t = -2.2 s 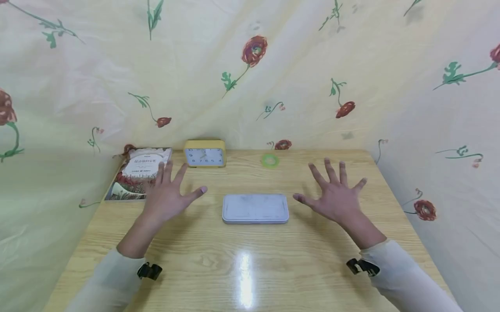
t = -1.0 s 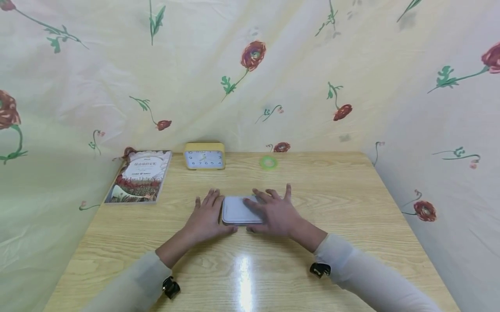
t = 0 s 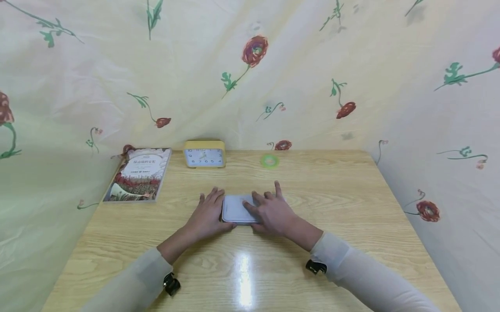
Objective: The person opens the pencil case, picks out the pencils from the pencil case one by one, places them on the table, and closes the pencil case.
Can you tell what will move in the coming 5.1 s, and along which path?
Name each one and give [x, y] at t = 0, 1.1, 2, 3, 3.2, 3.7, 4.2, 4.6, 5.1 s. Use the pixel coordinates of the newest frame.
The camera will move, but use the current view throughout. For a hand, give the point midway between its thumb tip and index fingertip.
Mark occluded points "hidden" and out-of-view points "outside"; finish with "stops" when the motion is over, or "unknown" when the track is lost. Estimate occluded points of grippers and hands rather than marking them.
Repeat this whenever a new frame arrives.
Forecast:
right hand: [255, 215] [258, 203] [282, 184] [280, 198] stops

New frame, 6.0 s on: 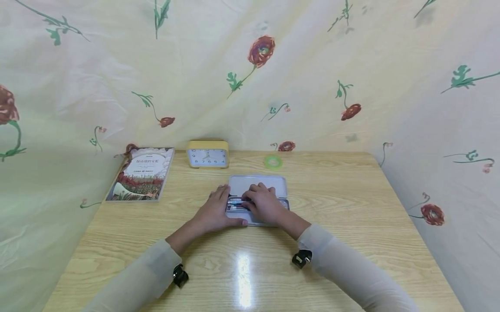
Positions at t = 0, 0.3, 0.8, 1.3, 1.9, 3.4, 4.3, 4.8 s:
light blue pencil: hidden [257, 200] [260, 197] [279, 194] [310, 191] [324, 200] stops
right hand: [251, 203] [251, 204] [257, 200] [277, 195] [309, 192] [310, 199] [264, 206] [257, 204]

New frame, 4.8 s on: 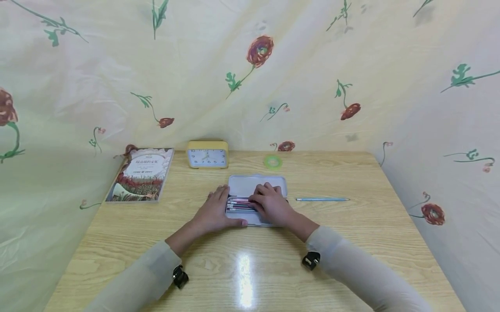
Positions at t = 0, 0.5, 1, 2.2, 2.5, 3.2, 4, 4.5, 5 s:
dark blue pencil: hidden [257, 201] [258, 198] [304, 195] [317, 198] [324, 202] stops
right hand: [257, 204] [256, 204] [255, 202] [304, 196] [316, 199] [324, 203] [323, 202] [309, 200] [287, 204]

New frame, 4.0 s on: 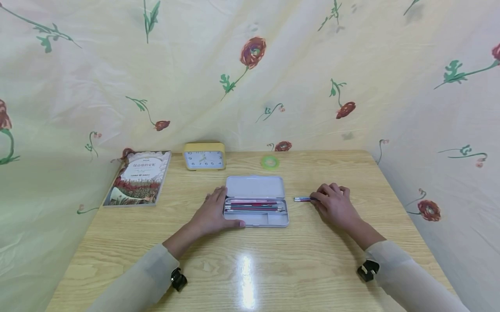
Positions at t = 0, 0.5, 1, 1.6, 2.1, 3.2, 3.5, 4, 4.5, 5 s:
red pencil: hidden hidden hidden hidden hidden hidden [255, 200] [256, 198] [264, 196] [279, 194]
right hand: [320, 201] [306, 199] [284, 204] [281, 202] [280, 200] [263, 200] [254, 200] [257, 200] [267, 197] [281, 197]

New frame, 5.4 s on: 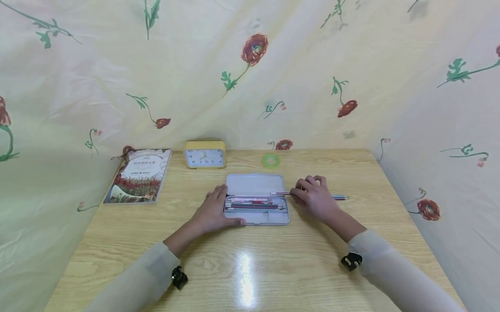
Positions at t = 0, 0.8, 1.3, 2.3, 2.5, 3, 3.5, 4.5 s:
red pencil: [298, 193] [320, 199] [323, 201] stops
right hand: [300, 195] [323, 201] [325, 202] [314, 201] [305, 202] [285, 207] [278, 207] [262, 202]

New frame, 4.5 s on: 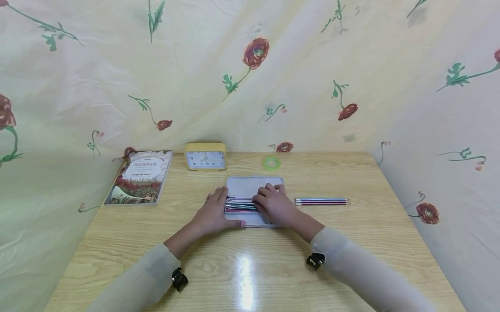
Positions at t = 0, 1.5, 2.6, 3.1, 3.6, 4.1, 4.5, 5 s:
dark green pencil: [255, 205] [258, 199] [303, 196] [319, 202] [323, 206] stops
right hand: [262, 204] [260, 199] [305, 197] [320, 204] [325, 208] [325, 208] [324, 207] [293, 206]

